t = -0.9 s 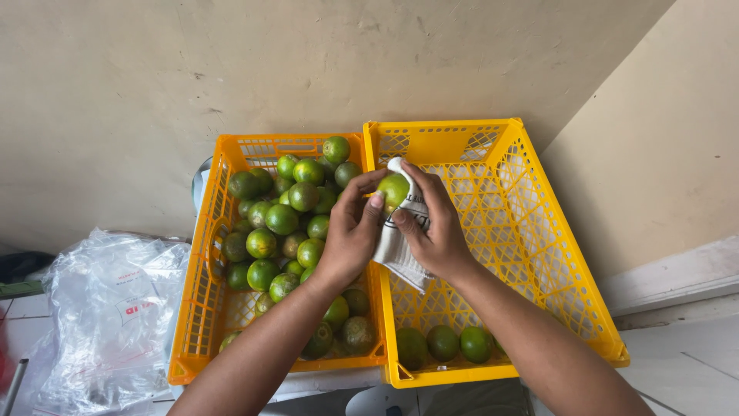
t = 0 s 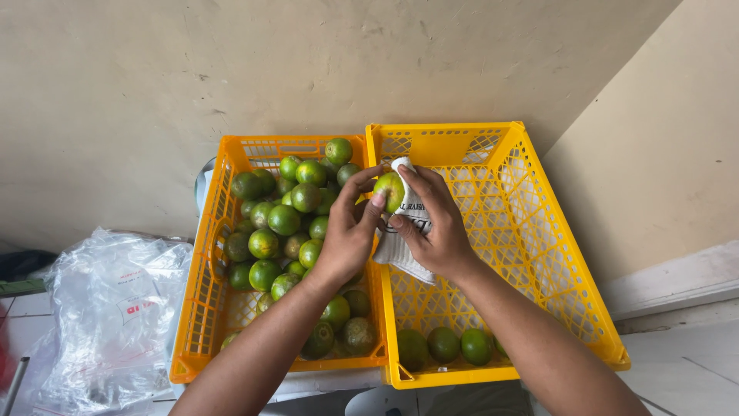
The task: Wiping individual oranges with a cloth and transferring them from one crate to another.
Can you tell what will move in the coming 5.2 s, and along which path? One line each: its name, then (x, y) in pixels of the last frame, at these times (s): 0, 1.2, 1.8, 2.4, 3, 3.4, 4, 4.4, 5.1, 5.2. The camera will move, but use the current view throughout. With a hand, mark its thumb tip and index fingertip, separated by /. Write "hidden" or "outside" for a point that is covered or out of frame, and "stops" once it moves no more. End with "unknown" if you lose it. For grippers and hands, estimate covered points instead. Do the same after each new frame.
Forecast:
left hand: (380, 195)/(380, 166) (370, 187)/(386, 178) (378, 199)/(381, 172) (372, 193)/(378, 177) (364, 188)/(378, 178) (394, 210)/(392, 174) (395, 209)/(392, 173) (391, 204)/(392, 177) (396, 209)/(393, 177) (389, 203)/(384, 175)
right hand: (388, 219)/(396, 166) (383, 221)/(391, 168) (405, 209)/(402, 169) (391, 213)/(395, 169) (386, 216)/(390, 173) (410, 204)/(398, 168) stops

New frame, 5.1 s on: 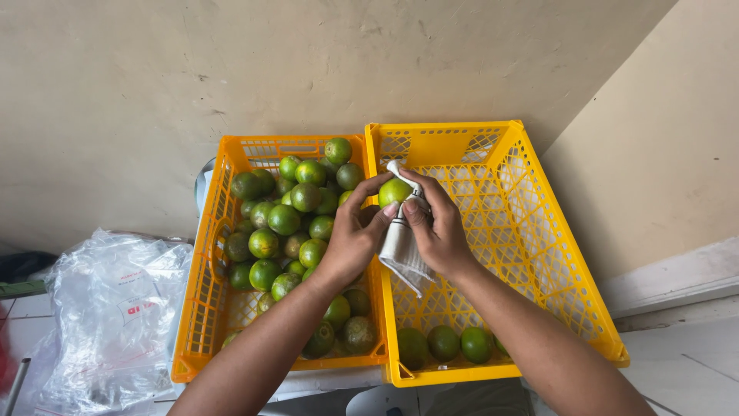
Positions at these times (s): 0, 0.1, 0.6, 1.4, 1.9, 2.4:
white cloth with black print: (400, 236) (401, 237) (409, 232) (400, 229) (403, 227) (404, 218)
left hand: (396, 208)/(393, 176) (389, 202)/(385, 174) (372, 188)/(384, 181) (374, 191)/(378, 178) (375, 193)/(380, 180) (381, 197)/(390, 177)
right hand: (407, 202)/(397, 172) (407, 202)/(400, 174) (413, 195)/(402, 184) (398, 209)/(391, 178) (401, 205)/(392, 188) (403, 209)/(399, 194)

